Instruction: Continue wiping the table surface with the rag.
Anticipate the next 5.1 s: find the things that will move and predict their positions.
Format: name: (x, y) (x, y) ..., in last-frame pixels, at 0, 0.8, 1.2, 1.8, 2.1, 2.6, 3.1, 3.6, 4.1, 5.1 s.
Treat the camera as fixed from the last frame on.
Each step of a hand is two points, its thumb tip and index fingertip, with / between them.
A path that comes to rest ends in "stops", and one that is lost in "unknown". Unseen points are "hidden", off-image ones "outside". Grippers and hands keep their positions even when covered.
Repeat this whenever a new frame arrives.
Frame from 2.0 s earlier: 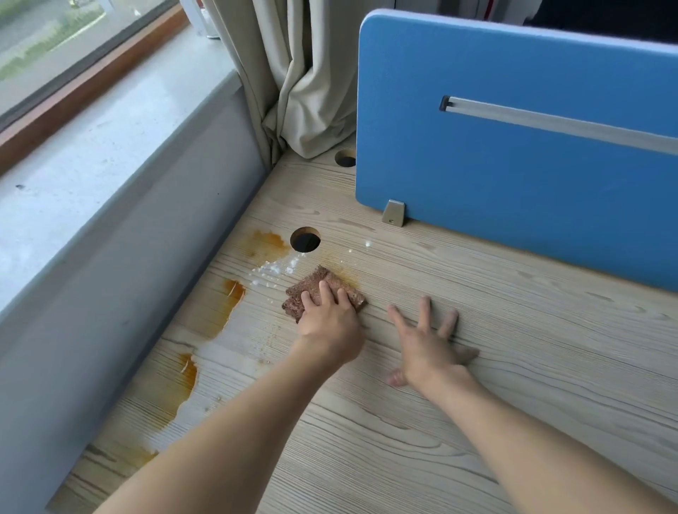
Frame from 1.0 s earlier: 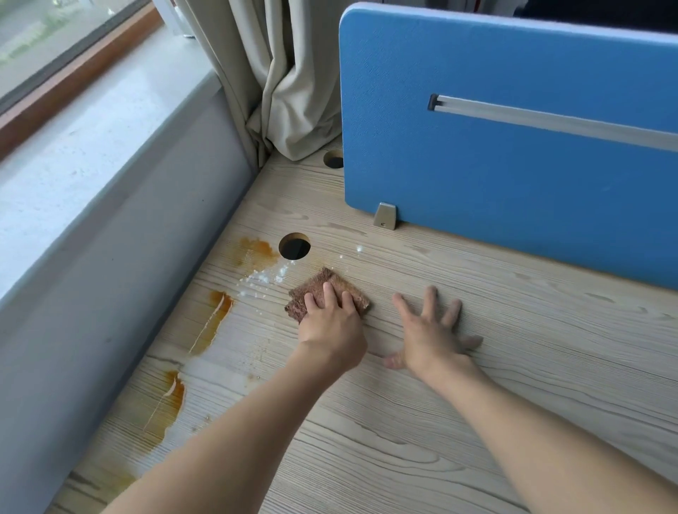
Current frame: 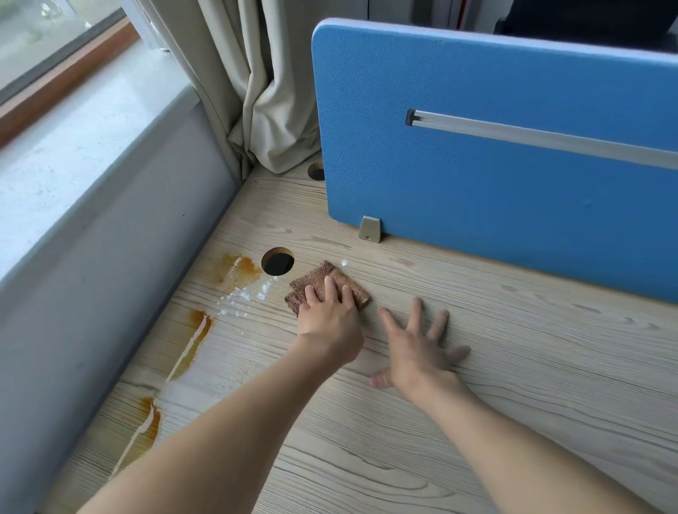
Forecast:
brown rag: (327, 289) (340, 267) (348, 261) (328, 250) (309, 263) (309, 284) (297, 295) (281, 290) (275, 291) (265, 340)
left hand: (343, 321)/(341, 280) (368, 295)/(357, 257) (370, 283)/(363, 246) (339, 276)/(338, 237) (322, 286)/(320, 252) (335, 313)/(324, 274) (319, 316)/(307, 284) (303, 310)/(294, 279) (300, 308)/(287, 278) (285, 361)/(274, 323)
right hand: (370, 378)/(380, 303) (372, 378)/(380, 303) (372, 378)/(380, 304) (371, 378)/(378, 303) (352, 390)/(357, 309) (351, 396)/(349, 313) (349, 395)/(347, 312) (325, 430)/(316, 339) (327, 429)/(317, 339) (314, 452)/(301, 360)

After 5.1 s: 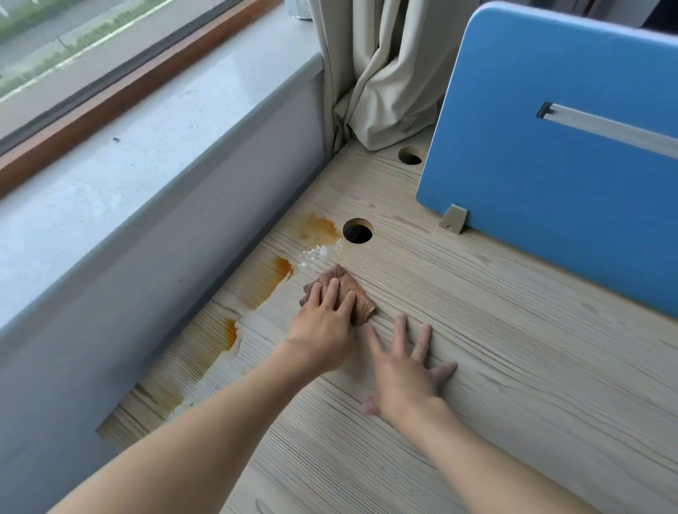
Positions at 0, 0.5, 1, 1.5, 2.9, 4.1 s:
brown rag: (339, 296) (327, 296) (320, 315) (310, 346) (271, 363) (227, 425)
left hand: (355, 319)/(348, 284) (336, 324)/(339, 284) (330, 346)/(334, 302) (323, 381)/(324, 332) (281, 396)/(281, 346) (241, 463)/(239, 402)
right hand: (366, 404)/(367, 322) (356, 418)/(357, 342) (348, 437)/(350, 349) (336, 465)/(336, 371) (324, 492)/(316, 396) outside/(294, 417)

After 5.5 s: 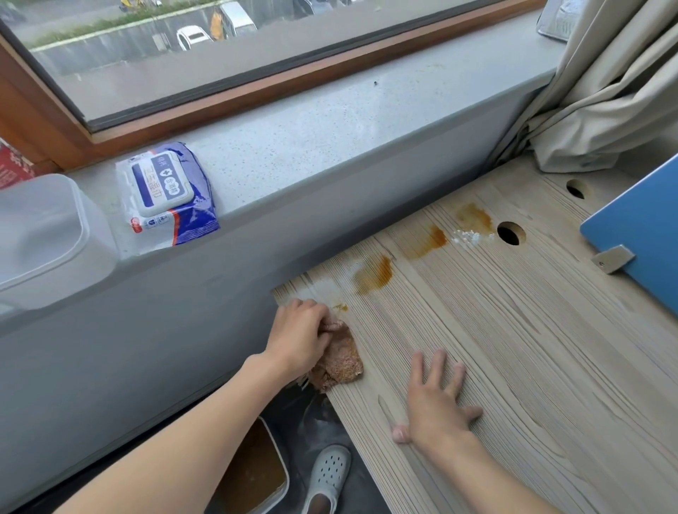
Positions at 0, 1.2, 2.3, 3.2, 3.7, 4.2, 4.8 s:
brown rag: (333, 358) (314, 336) (304, 303) (321, 306) (323, 299) (323, 278) (340, 295)
left hand: (327, 331)/(326, 325) (318, 376)/(320, 337) (320, 318)/(312, 294) (339, 326)/(335, 292) (341, 312)/(333, 282) (340, 289)/(333, 263) (357, 310)/(354, 277)
right hand: (391, 432)/(422, 350) (390, 432)/(423, 342) (413, 393)/(420, 315) stops

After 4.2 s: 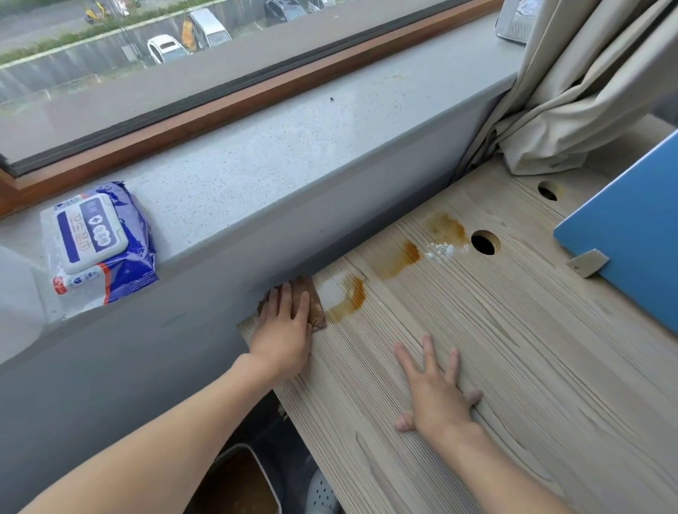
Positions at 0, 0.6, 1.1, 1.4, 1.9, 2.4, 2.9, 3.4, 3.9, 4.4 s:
brown rag: (292, 307) (311, 326) (312, 319) (306, 308) (315, 318) (322, 313) (324, 300) (335, 306) (343, 303) (341, 274)
left hand: (311, 318)/(303, 289) (328, 341)/(325, 305) (329, 336)/(324, 300) (321, 321)/(317, 289) (330, 341)/(334, 301) (329, 331)/(336, 290) (334, 319)/(339, 279) (335, 322)/(351, 282) (339, 324)/(360, 282) (340, 293)/(351, 255)
right hand: (398, 426)/(398, 339) (396, 424)/(397, 339) (396, 425)/(397, 340) (398, 426)/(397, 340) (399, 424)/(397, 339) (397, 425)/(397, 339) (404, 381)/(409, 309) stops

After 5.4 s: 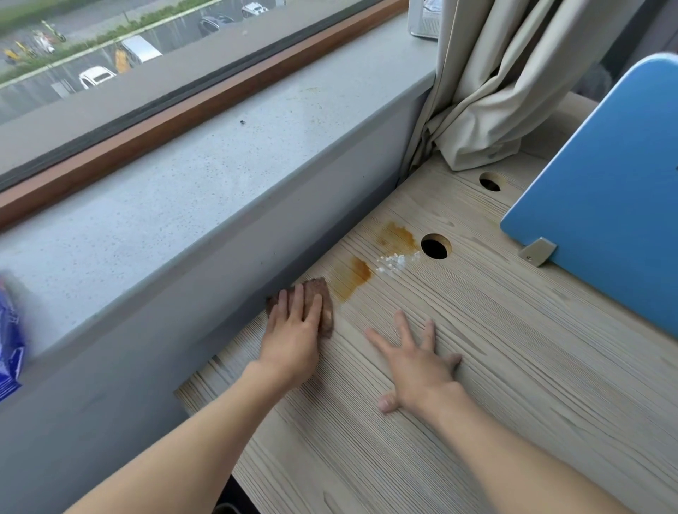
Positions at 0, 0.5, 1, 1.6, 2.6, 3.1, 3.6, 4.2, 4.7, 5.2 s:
brown rag: (302, 308) (303, 313) (317, 311) (311, 288) (334, 297) (334, 282) (336, 262) (359, 288) (352, 268) (356, 268)
left hand: (307, 331)/(316, 286) (304, 337)/(318, 292) (320, 337)/(334, 292) (312, 305)/(321, 267) (333, 319)/(353, 277) (329, 302)/(349, 265) (339, 283)/(350, 243) (355, 312)/(378, 270) (355, 287)/(368, 251) (357, 289)/(372, 250)
right hand: (377, 406)/(367, 325) (380, 405)/(367, 324) (384, 395)/(377, 317) (380, 372)/(377, 306) (402, 366)/(393, 293) stops

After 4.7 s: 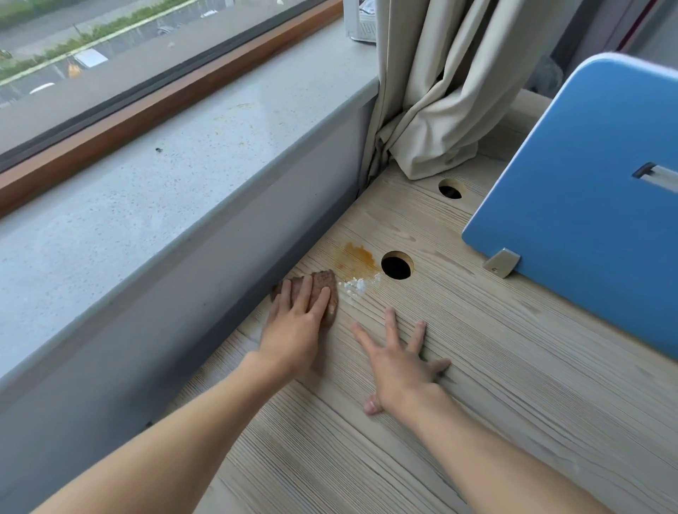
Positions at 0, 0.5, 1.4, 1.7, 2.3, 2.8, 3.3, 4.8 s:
brown rag: (307, 299) (312, 299) (339, 302) (348, 305) (369, 304) (373, 285) (366, 275) (335, 247)
left hand: (312, 320)/(324, 277) (314, 322)/(327, 277) (332, 327)/(358, 282) (344, 328)/(368, 284) (359, 331)/(386, 285) (380, 313)/(393, 267) (368, 299)/(382, 254) (328, 265)/(340, 229)
right hand: (367, 407)/(353, 321) (366, 406)/(353, 320) (387, 383)/(395, 302) (387, 384)/(396, 302) (388, 380)/(407, 301) stops

